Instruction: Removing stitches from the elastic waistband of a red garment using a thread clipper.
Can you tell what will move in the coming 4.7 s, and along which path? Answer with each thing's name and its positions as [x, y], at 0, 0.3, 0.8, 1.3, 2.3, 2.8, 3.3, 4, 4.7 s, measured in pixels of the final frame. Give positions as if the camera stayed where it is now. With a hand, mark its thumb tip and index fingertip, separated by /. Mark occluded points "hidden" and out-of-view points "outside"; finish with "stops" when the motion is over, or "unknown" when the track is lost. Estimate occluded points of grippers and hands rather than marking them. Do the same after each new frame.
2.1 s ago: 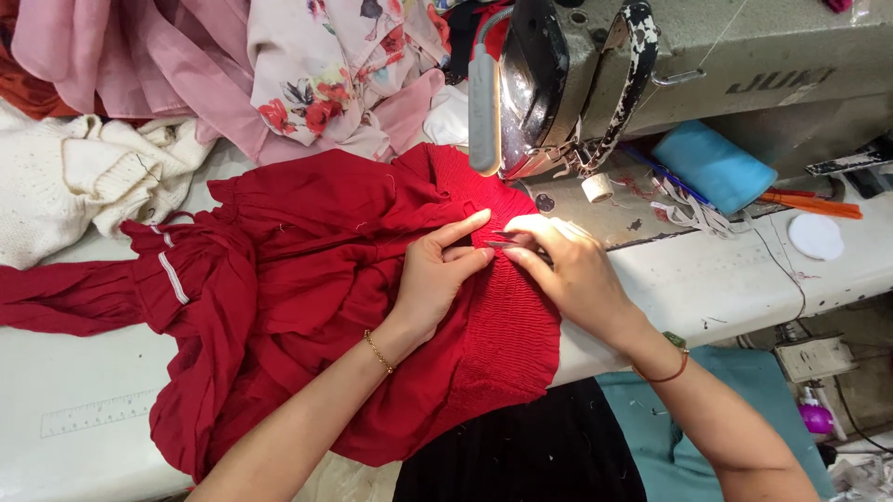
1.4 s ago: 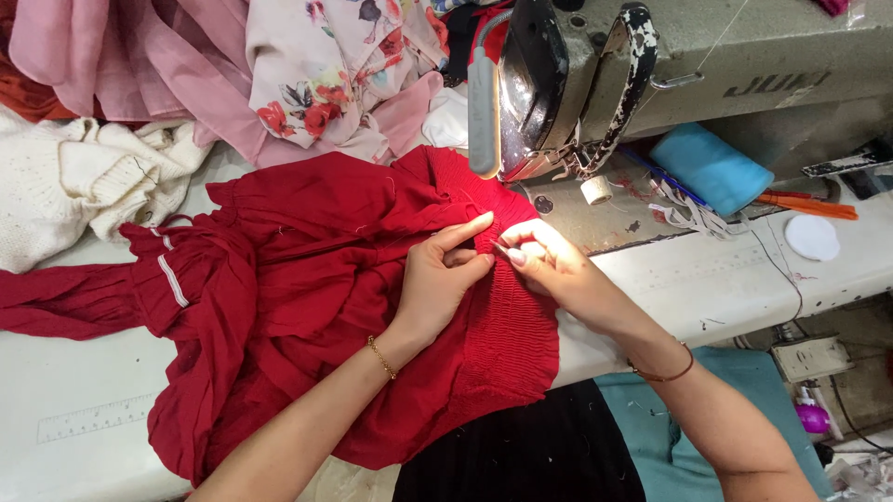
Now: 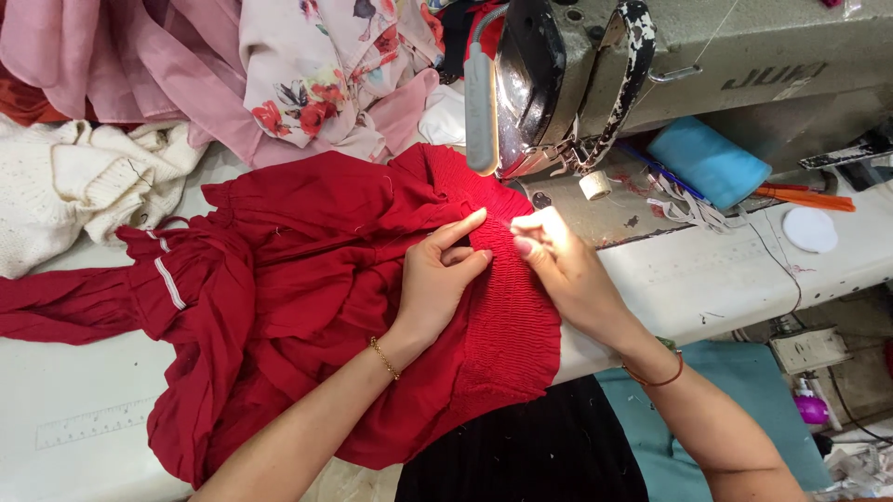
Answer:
red garment with elastic waistband: [335, 303] [336, 304] [336, 302] [337, 305] [368, 247] [365, 259] [351, 255] [363, 259] [359, 258]
metal thread clipper: [530, 240] [528, 248] [553, 254] [564, 281] [514, 354] [516, 364] [523, 367] [550, 336] [535, 261]
left hand: [488, 257]/[483, 211] [489, 258]/[486, 212] [490, 257]/[483, 210] [483, 243]/[486, 216] [241, 25]/outside [477, 241]/[458, 241] [459, 237]/[435, 235] [485, 239]/[493, 208] [479, 239]/[483, 210]
right hand: [519, 246]/[517, 232] [499, 256]/[511, 229] [528, 249]/[537, 246] [534, 281]/[538, 267] [515, 354]/[489, 337] [511, 359]/[483, 333] [527, 363]/[490, 333] [547, 341]/[515, 307] [515, 259]/[517, 251]

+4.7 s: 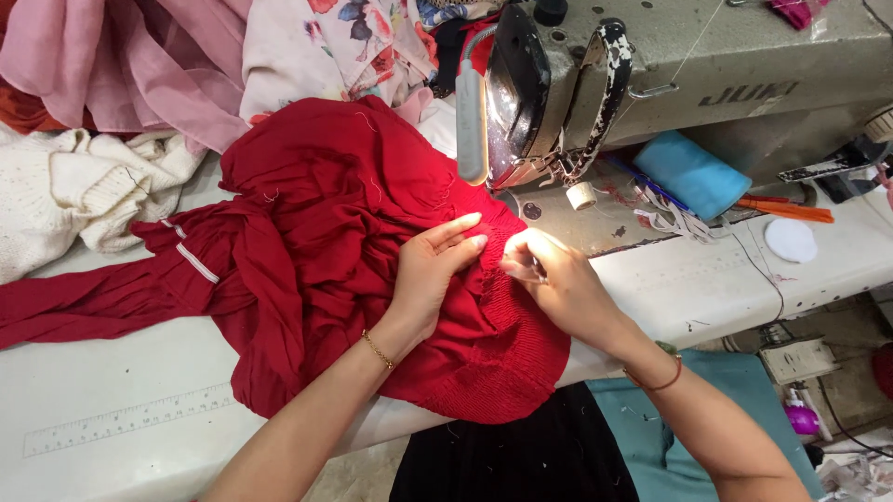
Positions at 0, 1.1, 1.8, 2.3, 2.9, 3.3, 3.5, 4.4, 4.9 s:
metal thread clipper: [533, 266] [524, 250] [524, 251] [519, 259] [516, 256] [553, 287] [530, 303] [520, 298] [522, 285]
left hand: [478, 246]/[482, 218] [487, 258]/[491, 219] [491, 259]/[493, 219] [491, 259]/[490, 220] [490, 251]/[489, 218] [487, 249]/[485, 213] [488, 249]/[485, 213] [492, 251]/[485, 213] [496, 254]/[490, 216]
right hand: [513, 265]/[515, 257] [518, 259]/[528, 241] [518, 257]/[520, 252] [515, 267]/[521, 263] [515, 262]/[515, 259] [543, 261]/[515, 246] [520, 277]/[501, 243] [512, 268]/[503, 241] [519, 259]/[508, 248]

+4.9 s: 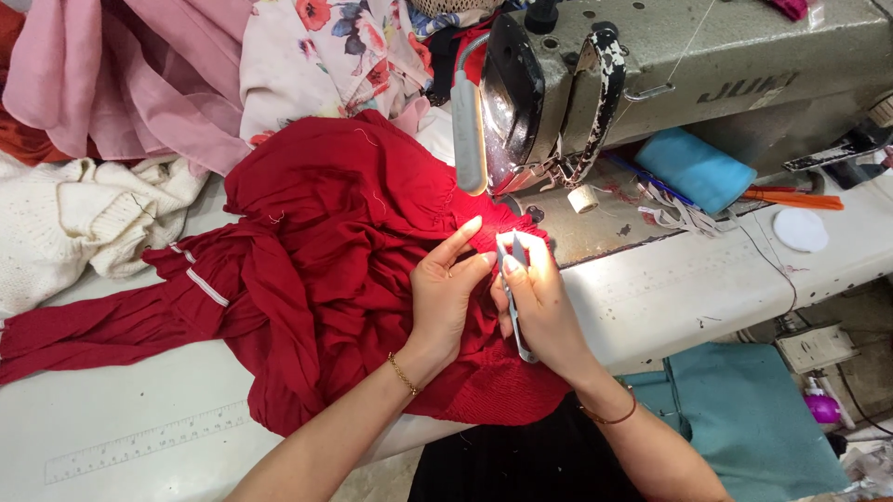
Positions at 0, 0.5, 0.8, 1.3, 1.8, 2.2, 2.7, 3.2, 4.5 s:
metal thread clipper: [516, 290] [533, 252] [537, 252] [562, 278] [519, 299] [516, 295] [524, 275] [527, 256] [538, 265]
right hand: [512, 264]/[501, 253] [509, 254]/[509, 238] [518, 257]/[528, 256] [563, 270]/[546, 266] [509, 277]/[499, 245] [507, 274]/[500, 246] [520, 260]/[505, 247] [505, 257]/[508, 240] [510, 266]/[517, 268]

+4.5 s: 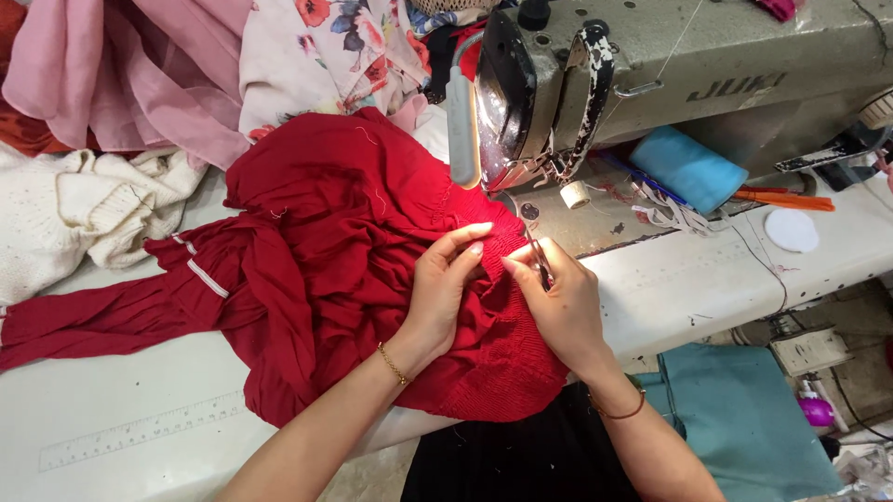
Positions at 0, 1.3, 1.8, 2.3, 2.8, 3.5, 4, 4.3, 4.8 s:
metal thread clipper: [540, 262] [521, 276] [525, 277] [573, 249] [538, 261] [567, 241] [529, 269] [525, 266] [540, 270]
left hand: [478, 250]/[487, 230] [492, 262]/[489, 223] [495, 267]/[493, 227] [495, 263]/[493, 225] [490, 258]/[491, 233] [499, 269]/[499, 237] stops
right hand: [512, 262]/[519, 265] [513, 278]/[505, 246] [520, 269]/[509, 246] [563, 247]/[554, 234] [513, 268]/[517, 251] [550, 243]/[551, 248] [529, 280]/[537, 272] [519, 274]/[532, 271] [535, 259]/[534, 256]

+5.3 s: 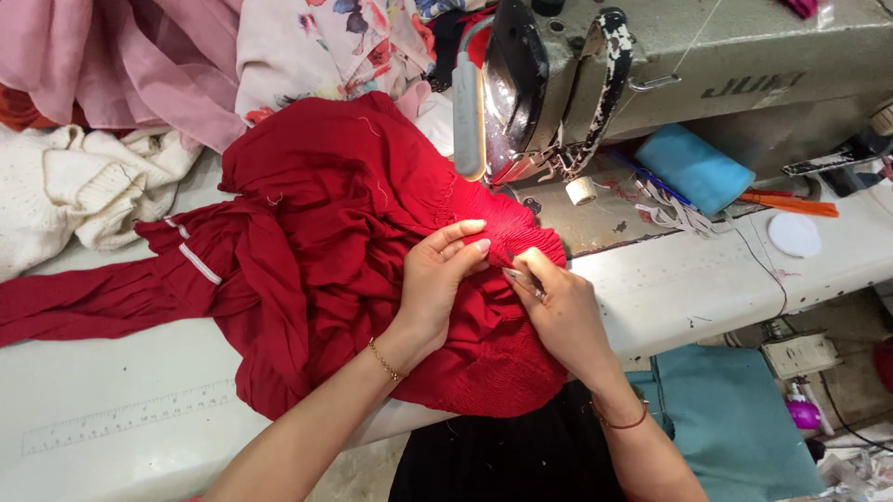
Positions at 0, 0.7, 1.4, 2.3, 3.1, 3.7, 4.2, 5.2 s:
metal thread clipper: [527, 284] [527, 263] [513, 273] [539, 253] [566, 259] [522, 272] [550, 256] [600, 287]
left hand: [481, 244]/[483, 225] [477, 248]/[480, 226] [480, 250]/[480, 228] [489, 261]/[489, 237] [491, 263]/[492, 236] [491, 264]/[492, 238] [497, 268]/[498, 242] [488, 273]/[496, 248]
right hand: [510, 273]/[523, 272] [514, 266]/[530, 239] [499, 278]/[496, 240] [523, 257]/[517, 251] [569, 252]/[554, 248] [517, 280]/[506, 250] [534, 260]/[519, 246] [571, 277]/[563, 291]

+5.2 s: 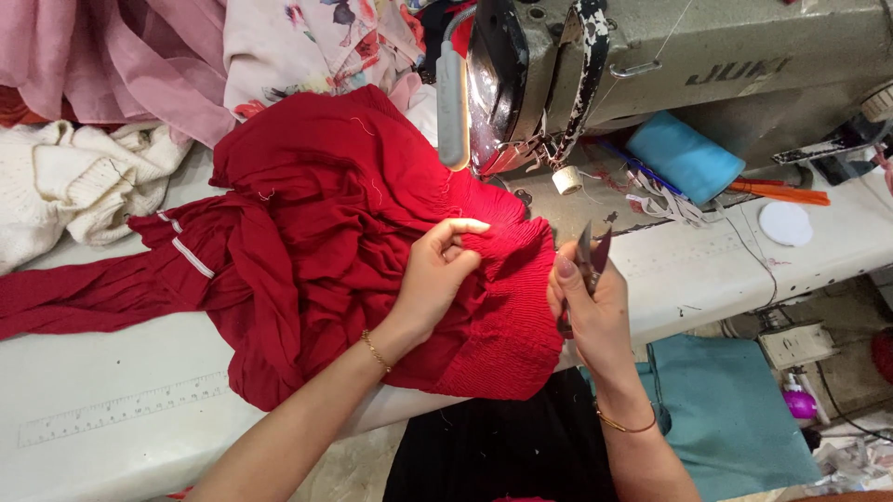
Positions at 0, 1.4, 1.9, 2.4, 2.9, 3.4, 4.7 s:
red garment with elastic waistband: [357, 254] [334, 273] [325, 275] [328, 273] stops
metal thread clipper: [589, 268] [507, 289] [510, 310] [493, 344] [498, 348] [537, 306] [476, 208]
left hand: [481, 258]/[488, 233] [245, 183]/[225, 156] [398, 202]/[373, 210] [394, 156]/[383, 163] [430, 199]/[415, 153] [443, 210]/[447, 184] [445, 219]/[447, 187]
right hand: [560, 258]/[553, 272] [517, 294]/[487, 264] [514, 301]/[482, 274] [474, 349]/[463, 319] [476, 351]/[477, 325] [522, 329]/[516, 287] [471, 220]/[476, 210]

